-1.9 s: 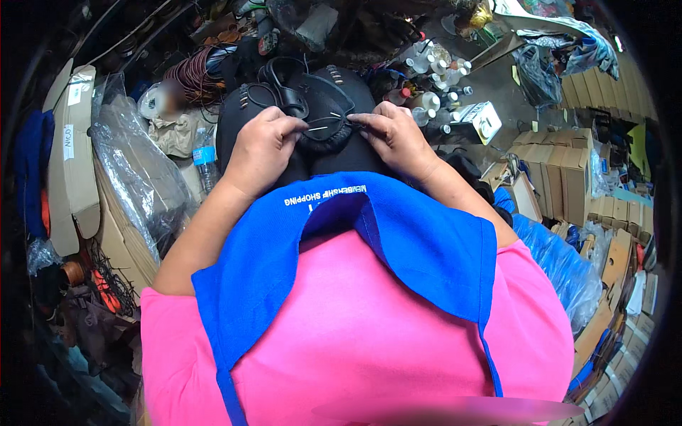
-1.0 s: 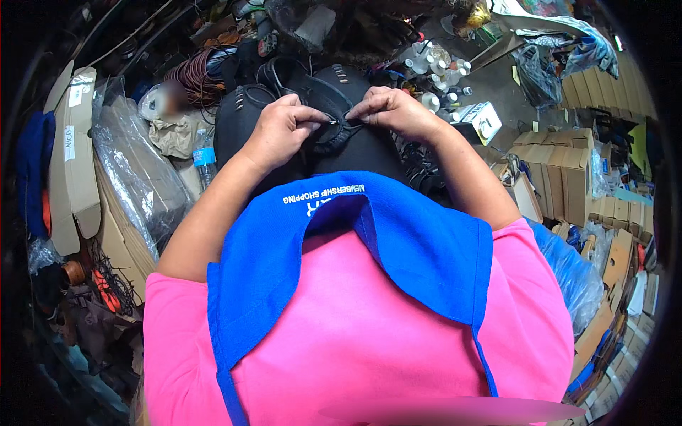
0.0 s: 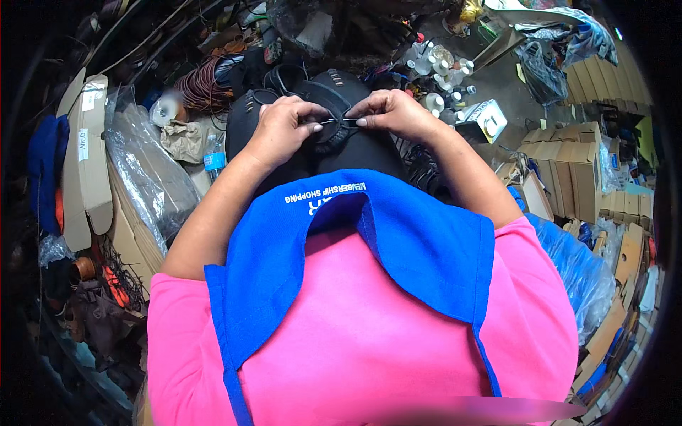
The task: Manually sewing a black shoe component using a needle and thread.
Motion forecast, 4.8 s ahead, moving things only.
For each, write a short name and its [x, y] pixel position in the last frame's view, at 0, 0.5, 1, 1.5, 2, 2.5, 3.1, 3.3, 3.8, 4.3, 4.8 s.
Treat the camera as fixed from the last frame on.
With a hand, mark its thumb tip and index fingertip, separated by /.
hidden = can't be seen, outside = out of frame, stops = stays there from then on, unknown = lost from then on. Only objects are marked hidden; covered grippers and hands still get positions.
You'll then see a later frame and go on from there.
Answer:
black shoe upper: [325, 106] [326, 100] [324, 98] [323, 101] [318, 110] [318, 110] [318, 110] [330, 122] [332, 118] [329, 127] [330, 119]
silver sewing needle: [350, 119] [344, 124] [360, 116] [361, 104] hidden hidden hidden [347, 112] [345, 122] [335, 128] hidden
silver sewing needle: [327, 121] [334, 126] [332, 122] [309, 125] [287, 129] [304, 118] [327, 105] [335, 101] [340, 114] [336, 118] hidden
left hand: [313, 127]/[320, 116] [327, 126]/[328, 118] [325, 123]/[326, 115] [324, 125]/[325, 120] [266, 132]/[270, 129] [186, 88]/[200, 97] [260, 112]/[263, 98] [326, 112]/[335, 98] [327, 121]/[336, 113] [322, 130]/[338, 118] [320, 126]/[318, 104]
right hand: [358, 125]/[348, 116] [349, 127]/[347, 120] [366, 127]/[369, 123] [375, 103]/[375, 95] [395, 121]/[387, 115] [436, 58]/[417, 67] [405, 109]/[396, 91] [363, 117]/[358, 108] [355, 128]/[350, 119] [361, 124]/[350, 127] [353, 122]/[357, 120]

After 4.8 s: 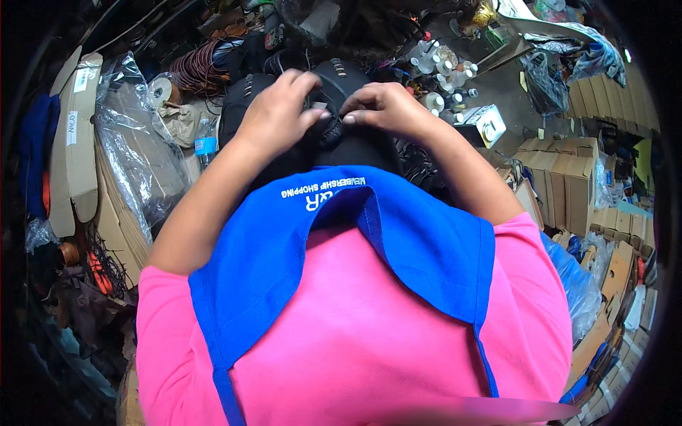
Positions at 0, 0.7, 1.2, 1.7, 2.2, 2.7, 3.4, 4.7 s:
black shoe upper: [328, 111] [309, 104] [318, 96] [315, 82] [317, 85] [318, 91] [327, 107] [335, 109]
black sewing thread: [336, 120] [332, 114] [323, 104] [301, 112] [331, 115] [343, 118] [344, 114] [346, 120]
left hand: [317, 117]/[317, 94] [213, 50]/[211, 79] [275, 50]/[252, 54] [270, 66]/[260, 63] [330, 138]/[324, 120] [326, 145]/[322, 130] [317, 112]/[334, 99] [327, 113]/[338, 100]
right hand: [352, 116]/[356, 114] [411, 146]/[427, 152] [358, 97]/[351, 75] [344, 121]/[358, 126] [336, 103]/[357, 101] [359, 133]/[383, 131] [373, 116]/[363, 109] [368, 116]/[358, 111]

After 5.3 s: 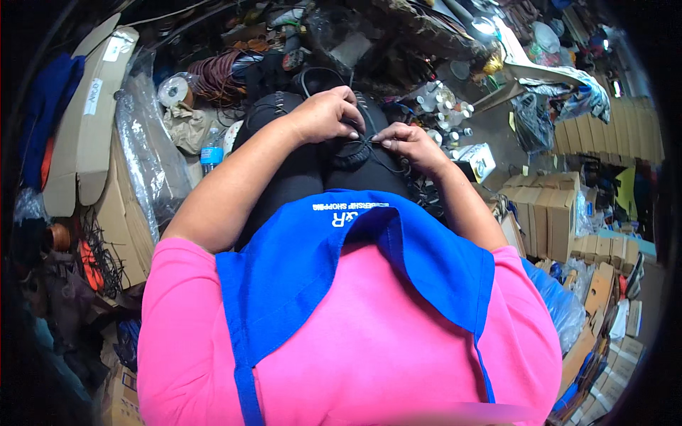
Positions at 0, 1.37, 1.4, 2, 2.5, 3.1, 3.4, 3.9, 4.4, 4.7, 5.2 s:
black shoe upper: [350, 134] [347, 120] [348, 120] [352, 119] [360, 118] [361, 117] [355, 118] [346, 122] [346, 122] [346, 122] [349, 134]
silver sewing needle: [360, 136] [349, 141] [350, 141] [362, 141] [360, 142] [392, 131] [395, 137] [400, 147] [387, 142] [378, 138] [362, 132]
silver sewing needle: [372, 141] [360, 142] [360, 142] [344, 140] [349, 140] hidden hidden hidden hidden hidden [351, 121]
black sewing thread: [371, 151] [368, 159] [368, 159] [352, 145] [363, 150] [375, 145] [367, 146] [343, 142] [348, 140] [353, 143] [363, 141]
left hand: [351, 139]/[361, 129] [325, 141]/[339, 134] [326, 141]/[340, 135] [328, 145]/[337, 134] [343, 138]/[343, 133] [347, 141]/[349, 134] [341, 143]/[343, 136] [249, 141]/[253, 139] [164, 90]/[172, 100] [73, 149]/[76, 150] [345, 132]/[350, 119]
right hand: [383, 145]/[374, 140] [379, 148]/[365, 141] [379, 149]/[364, 142] [370, 152]/[361, 137] [370, 147]/[372, 144] [403, 134]/[406, 131] [390, 139]/[390, 131] [416, 155]/[411, 146] [452, 105]/[448, 107] [516, 154]/[514, 149] [376, 132]/[372, 128]

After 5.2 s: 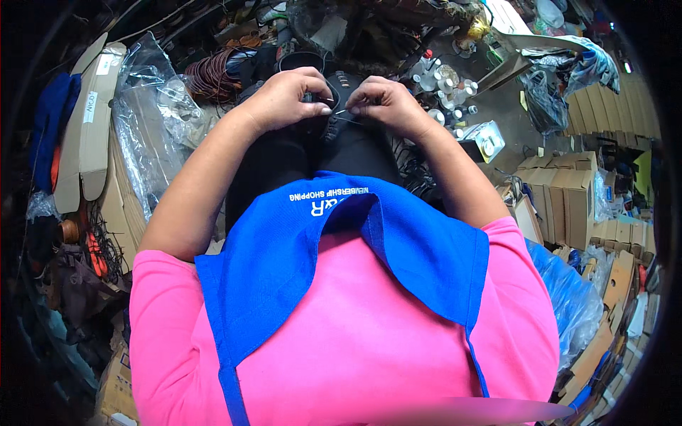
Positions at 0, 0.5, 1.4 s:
silver sewing needle: [327, 100] [341, 115] hidden
left hand: [322, 111]/[327, 99] [327, 122]/[340, 115] [325, 111]/[324, 84]
right hand: [356, 109]/[352, 106] [356, 132]/[350, 122] [353, 128]/[351, 119]

